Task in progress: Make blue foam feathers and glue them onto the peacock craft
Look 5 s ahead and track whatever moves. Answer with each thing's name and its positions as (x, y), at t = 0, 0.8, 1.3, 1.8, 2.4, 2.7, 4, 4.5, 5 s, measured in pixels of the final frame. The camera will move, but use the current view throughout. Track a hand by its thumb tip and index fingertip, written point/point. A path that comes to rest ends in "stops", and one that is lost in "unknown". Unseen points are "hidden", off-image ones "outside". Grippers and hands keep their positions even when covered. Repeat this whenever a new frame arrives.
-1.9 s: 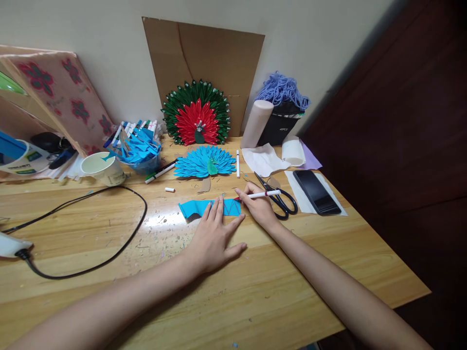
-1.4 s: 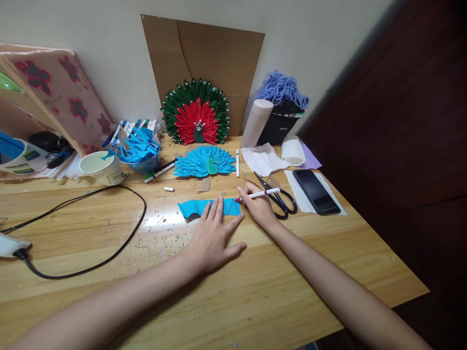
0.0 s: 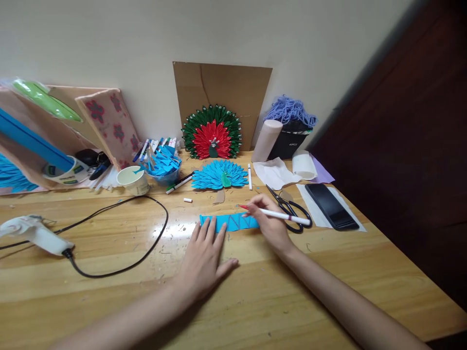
white marker with red tip: (276, 215) (245, 210) (245, 211) (246, 210) (244, 212) (243, 214) (246, 209) stops
left hand: (238, 261)/(227, 226) (234, 256)/(226, 222) (233, 254)/(224, 223) (233, 255)/(224, 223) (230, 250)/(222, 221) stops
right hand: (246, 205)/(247, 208) (225, 208)/(232, 212) (226, 206)/(235, 215) (226, 208)/(235, 216) (224, 215)/(233, 221) (224, 219)/(232, 225) (232, 211)/(238, 216) (235, 213)/(242, 220) (227, 202)/(232, 213)

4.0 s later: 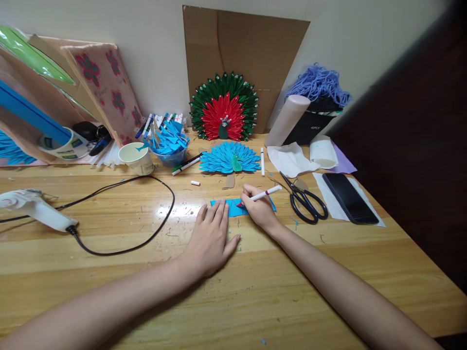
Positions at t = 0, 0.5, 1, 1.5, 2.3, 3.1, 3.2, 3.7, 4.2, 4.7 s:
white marker with red tip: (260, 195) (261, 192) (260, 195) (258, 196) (260, 192) (256, 198) (256, 198) (255, 198) (254, 201) (253, 203)
right hand: (243, 196)/(250, 202) (246, 199)/(254, 206) (239, 187)/(243, 198) (236, 190)/(245, 202) (242, 195)/(251, 204) (234, 192)/(241, 201) (235, 192)/(242, 201) (234, 195)/(242, 203) (231, 201)/(240, 209) (229, 205)/(239, 213)

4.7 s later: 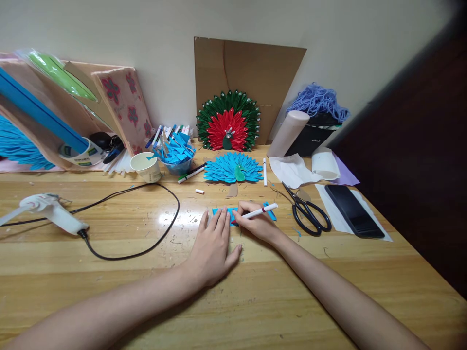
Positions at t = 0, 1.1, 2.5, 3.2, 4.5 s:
white marker with red tip: (255, 213) (264, 203) (255, 213) stops
left hand: (242, 246)/(234, 216) (238, 244)/(228, 220) (239, 245)/(234, 224) (238, 244)/(229, 225) (236, 241)/(228, 217)
right hand: (233, 214)/(242, 223) (242, 199)/(246, 209) (233, 205)/(242, 213) (232, 208)/(241, 217) (232, 207)/(240, 213)

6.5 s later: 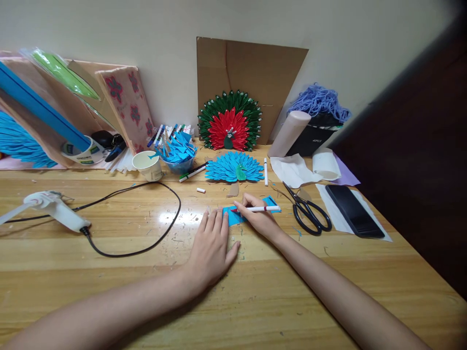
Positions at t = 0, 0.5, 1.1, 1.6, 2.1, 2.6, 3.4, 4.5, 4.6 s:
white marker with red tip: (256, 209) (260, 206) (266, 201) (261, 206) (263, 203) (265, 203) (246, 206) (241, 201) (222, 179)
small white marker cap: (201, 191) (201, 191) (201, 191) (201, 191) (201, 191) (201, 191) (212, 201) (215, 204) (200, 189)
left hand: (239, 241)/(230, 214) (240, 242)/(229, 215) (241, 244)/(237, 216) (242, 245)/(244, 224) (243, 245)/(245, 224) (223, 217)/(227, 202) (213, 201)/(216, 201) (211, 203)/(216, 205) (201, 191)/(204, 191)
right hand: (235, 203)/(245, 213) (240, 205)/(251, 213) (246, 193)/(253, 206) (241, 202)/(252, 215) (244, 197)/(251, 210) (245, 193)/(248, 199) (237, 207)/(230, 202) (231, 218)/(225, 205) (234, 212)/(232, 193)

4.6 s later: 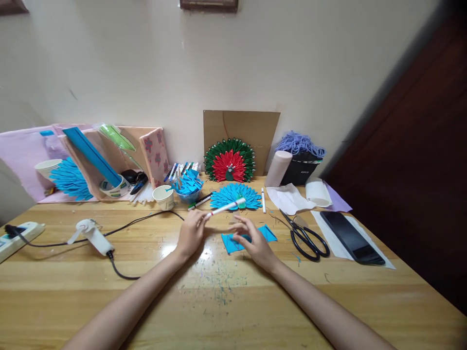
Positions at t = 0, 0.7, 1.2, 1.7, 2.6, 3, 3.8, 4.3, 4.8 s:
white marker with red tip: (225, 207) (203, 206) stops
small white marker cap: (207, 216) (200, 216) (195, 216) stops
blue foam strip: (248, 238) (247, 240) (246, 235) (240, 225) (257, 208) (254, 206) (262, 212) (239, 197) (239, 200)
black scissors: (302, 235) (302, 235) (302, 235) (302, 235) (299, 234) (296, 228) (291, 214) (261, 238) (258, 242)
left hand: (208, 218)/(211, 218) (203, 217)/(203, 214) (222, 238)/(223, 230) (213, 219)/(221, 222) (268, 210)/(258, 214) (264, 210)/(251, 217) (277, 218)/(270, 221) (254, 199)/(249, 206) (255, 202)/(250, 211)
right hand: (236, 235)/(234, 219) (269, 226)/(267, 224) (266, 224)/(265, 218) (262, 226)/(264, 224) (298, 226)/(301, 226) (305, 238)/(310, 237) (274, 215)/(279, 216) (270, 227)/(252, 239) (261, 233)/(250, 246)

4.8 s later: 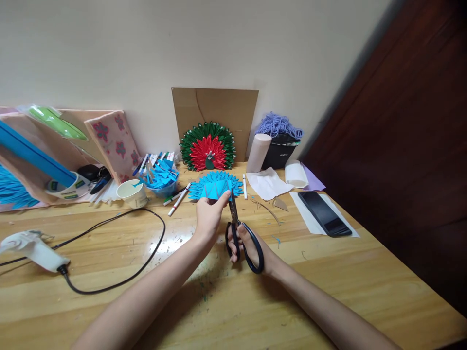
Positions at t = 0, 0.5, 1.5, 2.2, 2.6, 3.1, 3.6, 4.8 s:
blue foam strip: (215, 191) (214, 191) (216, 192) (221, 195) (221, 194) (224, 195) (226, 196) (229, 194)
black scissors: (239, 231) (239, 229) (239, 228) (240, 227) (240, 227) (242, 226) stops
left hand: (232, 191)/(228, 201) (230, 192)/(226, 202) (231, 192)/(228, 204) (235, 196)/(227, 205) (235, 196)/(227, 205) (238, 197)/(229, 206) (240, 199)/(231, 207) (235, 193)/(228, 200)

